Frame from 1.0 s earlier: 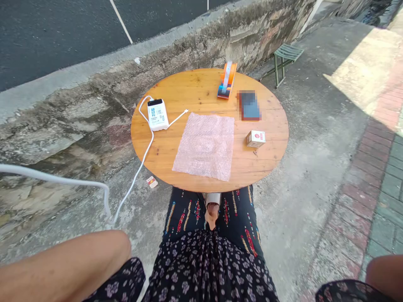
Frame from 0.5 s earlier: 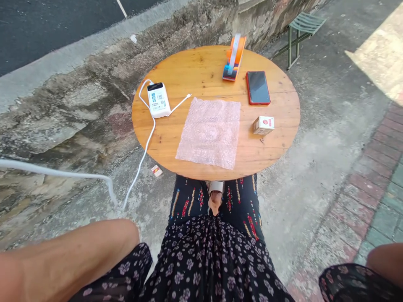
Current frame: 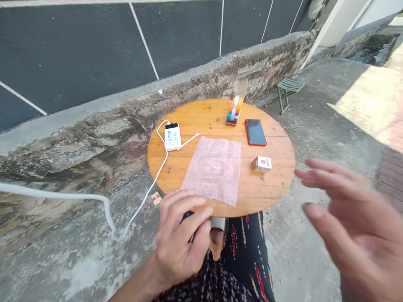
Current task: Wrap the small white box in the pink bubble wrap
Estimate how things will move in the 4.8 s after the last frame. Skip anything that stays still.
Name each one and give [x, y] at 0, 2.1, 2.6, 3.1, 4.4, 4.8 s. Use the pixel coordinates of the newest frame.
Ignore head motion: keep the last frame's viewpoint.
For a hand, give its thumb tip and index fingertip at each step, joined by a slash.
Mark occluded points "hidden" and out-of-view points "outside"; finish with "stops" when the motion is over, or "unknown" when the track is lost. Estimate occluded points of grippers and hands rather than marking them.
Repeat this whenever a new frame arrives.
right hand: [305, 216]/[304, 192] [222, 168]/[219, 167] [225, 169]/[220, 167] [225, 173]/[220, 170] [274, 159]/[272, 153] [267, 154]/[265, 145]

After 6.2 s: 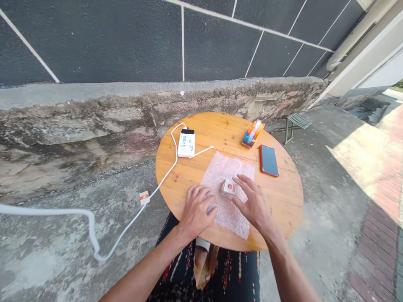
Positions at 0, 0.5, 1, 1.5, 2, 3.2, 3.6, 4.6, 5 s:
small white box with red logo: [229, 188] [229, 188] [229, 189] [230, 192] [234, 193] [232, 193] [232, 194] [221, 200] [220, 199]
pink bubble wrap sheet: [226, 193] [226, 193] [226, 193] [228, 192] [233, 183] [231, 186] [232, 183] [224, 187] [224, 187]
left hand: [215, 206]/[218, 200] [216, 222]/[223, 210] [219, 213]/[225, 214] [220, 214]/[225, 215] [233, 195]/[235, 198] [230, 200]/[232, 203] [235, 189]/[236, 191] [215, 195]/[217, 190] [209, 208]/[201, 201]
right hand: [233, 196]/[233, 183] [239, 225]/[233, 226] [240, 199]/[238, 183] [238, 200]/[235, 185] [250, 212]/[248, 207] [245, 198]/[242, 185] [254, 200]/[254, 188] [238, 206]/[228, 199] [238, 205]/[227, 199]

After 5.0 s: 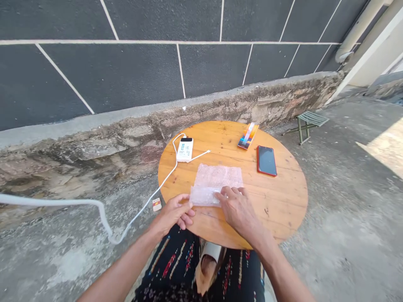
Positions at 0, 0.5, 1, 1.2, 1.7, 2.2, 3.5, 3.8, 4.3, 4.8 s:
pink bubble wrap sheet: [216, 186] [222, 188] [224, 188] [226, 186] [228, 185] [226, 182] [225, 187] [225, 186] [225, 184] [224, 183]
left hand: [196, 202]/[193, 199] [207, 195]/[198, 196] [212, 196]/[207, 196] [214, 194]/[212, 194] [216, 200]/[218, 198] [217, 201]/[220, 203] [217, 201]/[218, 206] [217, 201]/[218, 207] [219, 201]/[223, 205] [221, 202]/[227, 205]
right hand: [225, 200]/[216, 196] [226, 201]/[221, 202] [225, 201]/[221, 201] [225, 201]/[220, 200] [224, 201]/[219, 194] [226, 200]/[220, 183] [235, 201]/[238, 196] [235, 199]/[237, 201] [234, 192]/[234, 186] [232, 190]/[237, 180]

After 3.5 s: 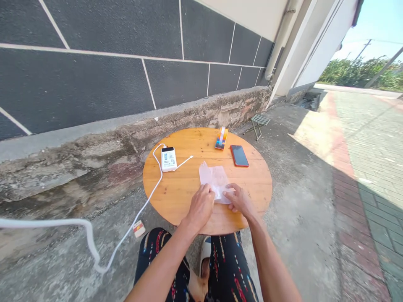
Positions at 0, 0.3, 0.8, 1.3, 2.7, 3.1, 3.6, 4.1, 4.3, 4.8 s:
left hand: [212, 196]/[213, 201] [212, 197]/[213, 202] [214, 196]/[217, 198] [216, 196]/[221, 197] [214, 194]/[215, 191] [212, 195]/[216, 195] stops
right hand: [226, 192]/[226, 189] [225, 191]/[227, 192] [223, 186]/[222, 181] [222, 184]/[223, 175] [220, 197]/[216, 179] [224, 180]/[217, 176] [220, 176]/[219, 180] [213, 180]/[211, 185] [216, 178]/[208, 179] [219, 202]/[214, 191]

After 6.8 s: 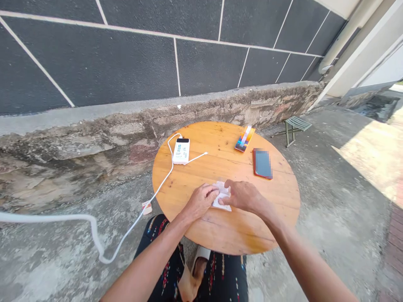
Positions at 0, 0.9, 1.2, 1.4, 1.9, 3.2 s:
pink bubble wrap sheet: [222, 196] [217, 210] [218, 211] [219, 211] [220, 213] [217, 214]
left hand: [218, 192]/[221, 195] [213, 216]/[219, 212] [211, 215]/[218, 215] [212, 214]/[217, 213] [214, 215]/[217, 218] [215, 214]/[219, 200]
right hand: [222, 201]/[225, 190] [233, 200]/[228, 198] [224, 199]/[222, 201] [223, 202]/[222, 204] [223, 192]/[227, 203] [223, 204]/[219, 208]

